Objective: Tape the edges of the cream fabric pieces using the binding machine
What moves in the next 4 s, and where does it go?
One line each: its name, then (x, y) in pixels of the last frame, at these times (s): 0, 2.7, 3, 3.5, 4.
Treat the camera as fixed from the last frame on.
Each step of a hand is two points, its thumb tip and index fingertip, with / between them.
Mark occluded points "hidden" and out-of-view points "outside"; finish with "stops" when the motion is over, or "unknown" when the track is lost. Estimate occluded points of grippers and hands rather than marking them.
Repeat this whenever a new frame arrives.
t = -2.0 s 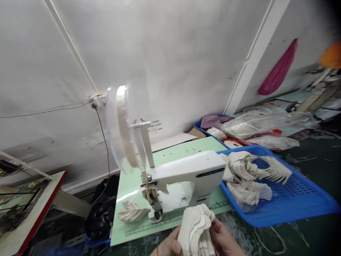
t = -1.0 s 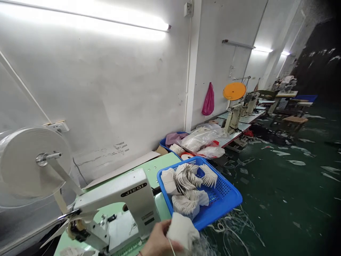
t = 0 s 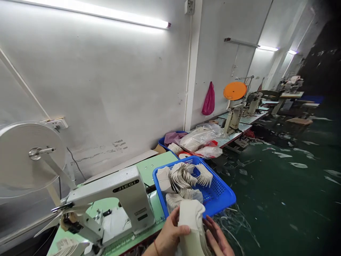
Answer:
bunch of cream fabric pieces: (69, 247) (69, 247) (69, 247) (69, 250) outside

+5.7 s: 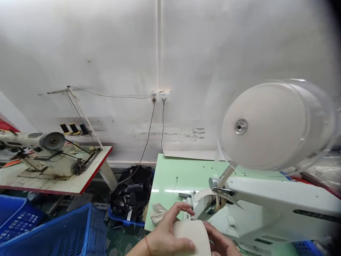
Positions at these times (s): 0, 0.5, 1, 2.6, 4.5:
bunch of cream fabric pieces: (192, 238) (216, 222) (207, 211) (208, 209) (209, 206)
left hand: (193, 252)/(190, 210) (207, 222)/(204, 215) (206, 191)/(195, 203) (208, 197)/(203, 203) (210, 197)/(204, 202)

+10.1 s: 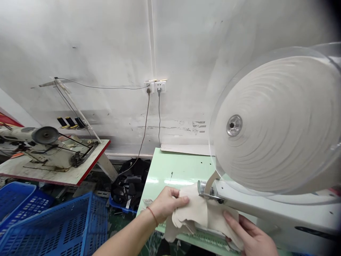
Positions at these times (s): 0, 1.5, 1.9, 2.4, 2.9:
bunch of cream fabric pieces: (196, 210) (199, 212) (196, 204) (188, 188) (195, 202)
left hand: (192, 200)/(188, 206) (194, 205)/(192, 212) (191, 195)/(191, 203) outside (193, 197)/(187, 203)

